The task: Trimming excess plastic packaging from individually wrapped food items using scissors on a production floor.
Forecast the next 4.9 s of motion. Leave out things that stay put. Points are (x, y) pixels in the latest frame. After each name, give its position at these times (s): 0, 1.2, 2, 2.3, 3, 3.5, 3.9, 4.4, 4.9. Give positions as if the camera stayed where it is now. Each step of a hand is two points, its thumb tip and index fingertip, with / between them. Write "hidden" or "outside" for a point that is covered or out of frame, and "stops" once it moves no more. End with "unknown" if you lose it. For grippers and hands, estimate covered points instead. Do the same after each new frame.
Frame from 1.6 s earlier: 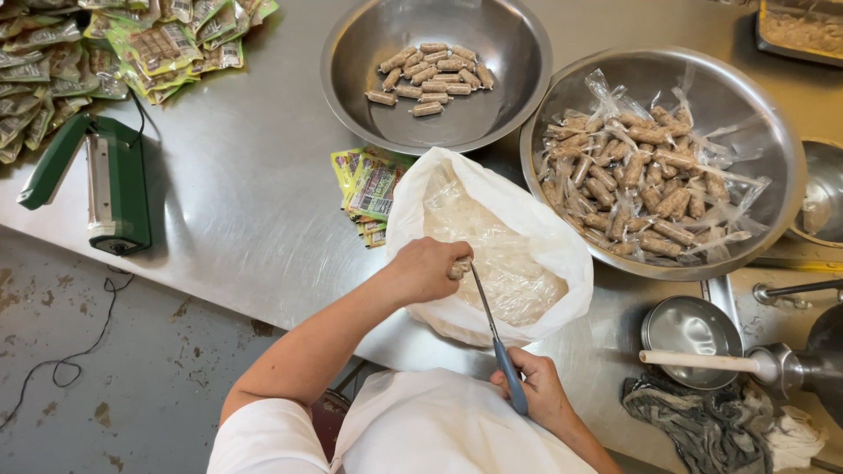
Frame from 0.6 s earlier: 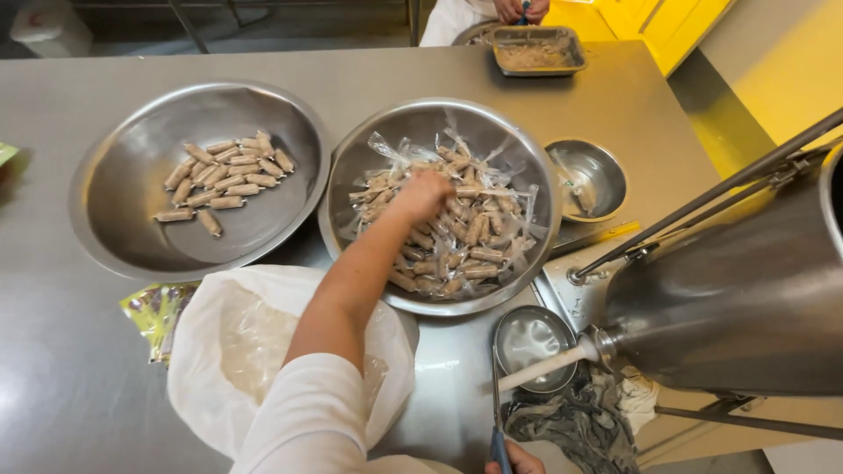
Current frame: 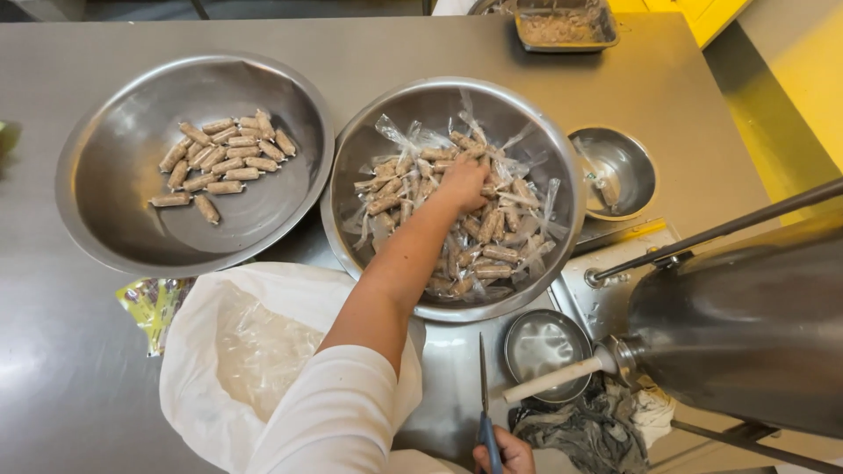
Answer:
blue-handled scissors: (485, 415) (443, 421) (317, 470) (341, 456) (338, 437) (328, 448) (335, 448) (356, 445) (364, 443)
handful of wrapped brown rolls: (482, 178) (351, 199) (198, 399) (220, 371) (257, 361) (254, 386) (236, 391) (270, 416) (264, 427)
left hand: (485, 203)/(487, 171) (367, 196)/(374, 176) (186, 386)/(187, 370) (181, 366)/(203, 335) (222, 355)/(251, 325) (250, 368)/(258, 360) (242, 376)/(237, 357) (292, 429)/(296, 400) (282, 443)/(290, 396)
right hand: (475, 447)/(478, 454) (438, 473)/(435, 472) outside outside outside outside outside outside outside

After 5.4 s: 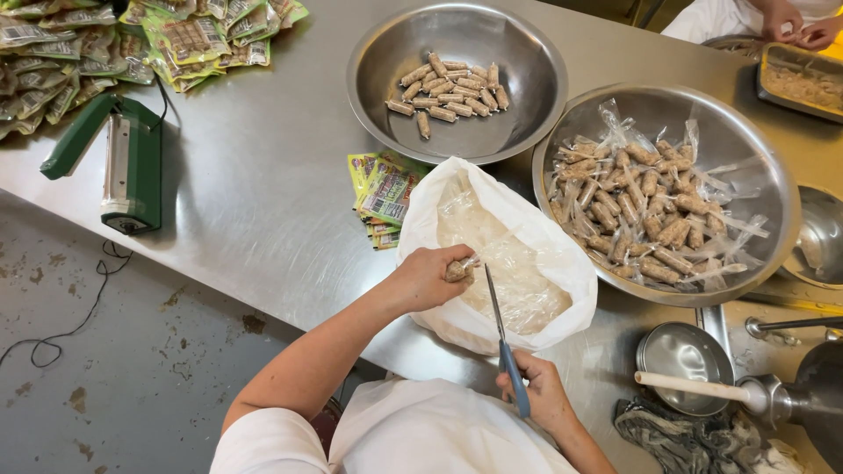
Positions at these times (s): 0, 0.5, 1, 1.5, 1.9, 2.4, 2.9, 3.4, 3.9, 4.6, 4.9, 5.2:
blue-handled scissors: (503, 342) (497, 347) (522, 353) (582, 384) (621, 403) (633, 402) (637, 413) (630, 394) (623, 392) (636, 382) (769, 260) (605, 166)
handful of wrapped brown rolls: (457, 271) (466, 281) (454, 179) hidden hidden hidden hidden hidden hidden hidden hidden hidden
handful of wrapped brown rolls: hidden hidden hidden hidden hidden hidden hidden (696, 196) (696, 186) (696, 170) (626, 220) (587, 262)
left hand: (468, 283)/(476, 269) (454, 288)/(479, 275) (453, 198)/(465, 167) (519, 164)/(546, 162) (584, 219)/(578, 227) (676, 207)/(673, 211) (647, 233)/(652, 233) (672, 217)/(698, 211) (654, 275)/(672, 254) (686, 211)/(711, 177) (641, 252)/(654, 220) (599, 294)/(610, 263)
right hand: (497, 374)/(504, 384) (499, 379)/(502, 392) (520, 383)/(523, 397) (575, 407)/(564, 423) (606, 425)/(589, 431) (616, 416)/(599, 434) (619, 423)/(601, 433) (614, 406)/(600, 420) (607, 404)/(594, 420) (619, 396)/(604, 412) (675, 272)/(675, 283) (586, 203)/(583, 211)

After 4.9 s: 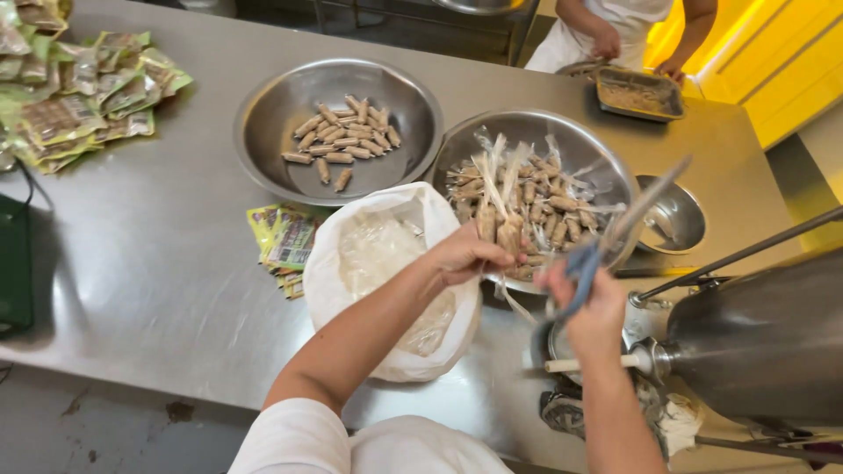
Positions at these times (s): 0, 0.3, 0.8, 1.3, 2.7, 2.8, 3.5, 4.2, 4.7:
blue-handled scissors: (603, 248) (457, 192) (567, 215) (402, 363) (398, 341) (398, 341) (422, 336) (413, 346) (401, 350)
handful of wrapped brown rolls: (499, 233) (478, 276) (428, 255) (345, 243) (350, 259) (351, 259) (364, 264) (370, 266) (371, 269)
left hand: (515, 259)/(522, 229) (492, 304)/(498, 274) (437, 257)/(442, 229) (350, 230)/(335, 213) (346, 246)/(350, 234) (344, 246)/(349, 233) (341, 243)/(373, 239) (351, 250)/(363, 245) (351, 252)/(361, 250)
right hand: (540, 272)/(543, 281) (448, 227)/(450, 234) (530, 265)/(507, 263) (408, 388)/(400, 423) (397, 368)/(394, 397) (397, 368)/(398, 398) (409, 372)/(449, 366) (405, 374)/(425, 388) (397, 374)/(407, 400)

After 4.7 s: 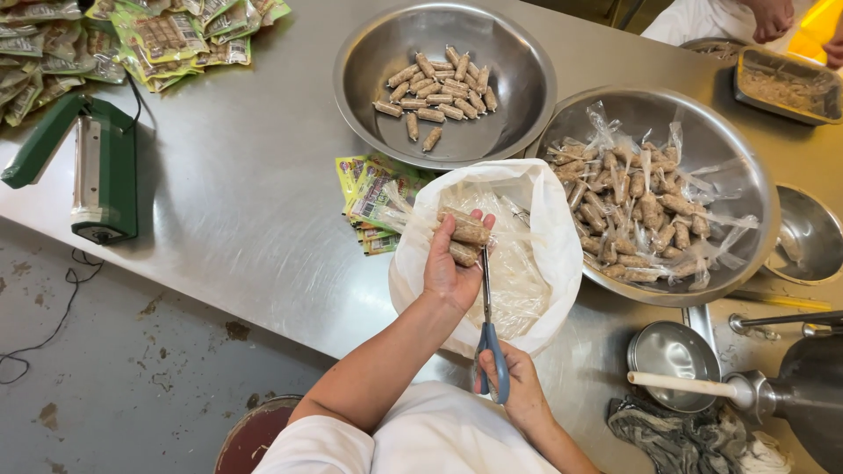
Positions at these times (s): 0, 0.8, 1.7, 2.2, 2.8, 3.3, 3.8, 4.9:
blue-handled scissors: (487, 325) (484, 327) (511, 323) (519, 325) (512, 332) (509, 340) (509, 337) (521, 325)
handful of wrapped brown rolls: (465, 237) (457, 246) (460, 241) (475, 262) (462, 266) (464, 271) (470, 265) (463, 258)
left hand: (450, 217)/(455, 215) (450, 229)/(462, 222) (485, 246)/(474, 224) (489, 288)/(497, 258) (471, 289)/(479, 268) (475, 299)/(489, 278) (471, 290)/(485, 262) (478, 274)/(485, 255)
right hand: (482, 349)/(485, 375) (477, 354)/(477, 367) (502, 357)/(508, 365) (511, 358)/(523, 368) (515, 364)/(517, 384) (515, 378)/(515, 388) (508, 375)/(511, 380) (516, 356)/(517, 369)

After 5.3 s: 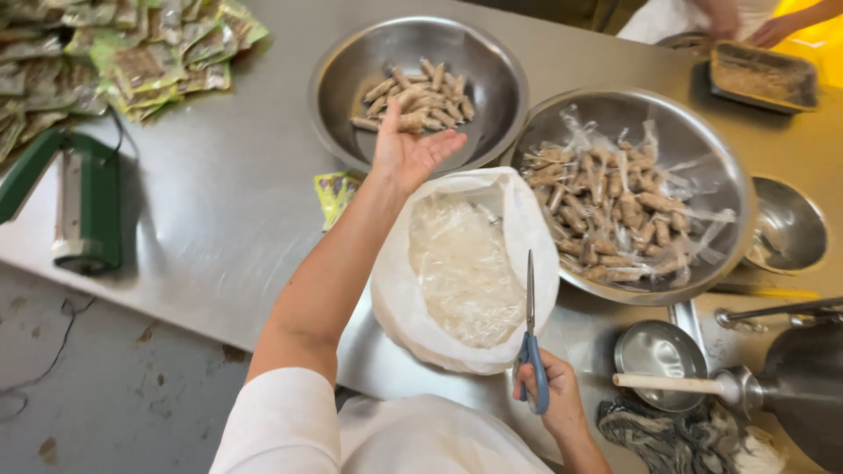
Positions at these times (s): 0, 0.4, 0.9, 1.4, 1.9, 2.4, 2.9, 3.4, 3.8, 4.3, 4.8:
blue-handled scissors: (531, 334) (601, 373) (622, 394) (627, 398) (633, 394) (649, 383) (525, 353) (459, 346) (458, 346) (464, 344) (464, 340)
handful of wrapped brown rolls: hidden hidden hidden hidden (651, 174) (668, 141) (527, 185) (416, 238) (422, 247) (431, 253) (431, 252)
left hand: (399, 98)/(429, 117) (632, 200)/(629, 206) (616, 212)/(622, 213) (649, 201)/(649, 189) (650, 181)/(649, 175) (679, 157)/(679, 150) (538, 168)/(544, 153) (418, 224)/(413, 211) (411, 229)/(420, 217) (433, 233)/(439, 229) (433, 232)/(437, 230)
right hand: (524, 360)/(519, 377) (591, 399)/(573, 424) (611, 413)/(592, 432) (615, 411)/(595, 418) (617, 407)/(602, 429) (635, 399)/(608, 408) (529, 391)/(516, 400) (451, 372)/(459, 396) (454, 375)/(459, 395) (458, 371)/(463, 390) (458, 368)/(461, 385)

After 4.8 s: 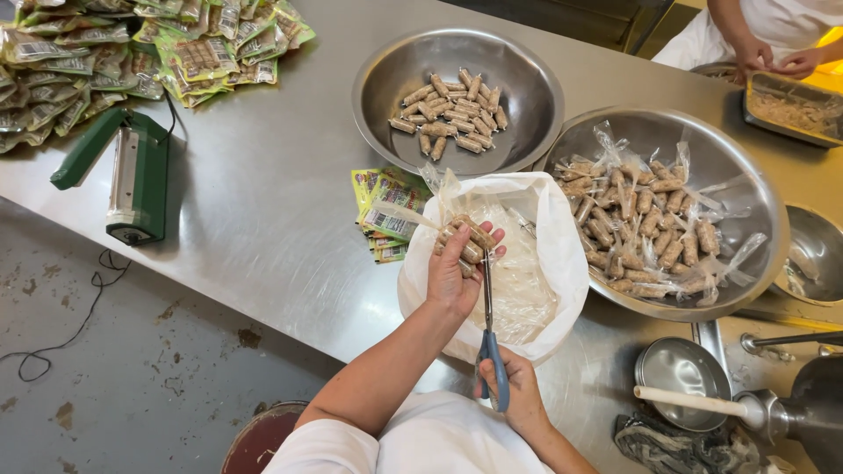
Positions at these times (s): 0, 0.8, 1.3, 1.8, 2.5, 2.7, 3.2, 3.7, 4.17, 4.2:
blue-handled scissors: (489, 333) (484, 334) (487, 334) (499, 328) (499, 323) (498, 324) (509, 335) (511, 337) (514, 340) (512, 343)
handful of wrapped brown rolls: (464, 245) (459, 243) (460, 244) (469, 254) (463, 258) (465, 259) (463, 249) (473, 267) stops
left hand: (467, 225)/(470, 225) (451, 221)/(457, 214) (449, 225)/(463, 219) (448, 230)/(470, 229) (448, 236)/(466, 239) (450, 236)/(463, 239) (485, 253)/(473, 229) (477, 286)/(478, 254) (468, 282)/(478, 245) (467, 283)/(480, 247)
right hand: (482, 359)/(482, 377) (477, 355)/(479, 378) (478, 358)/(482, 381) (475, 357)/(514, 366) (483, 350)/(505, 366) (492, 347)/(488, 373) (507, 366)/(504, 377) (500, 371)/(528, 382) (504, 375)/(522, 385) (505, 377)/(521, 386)

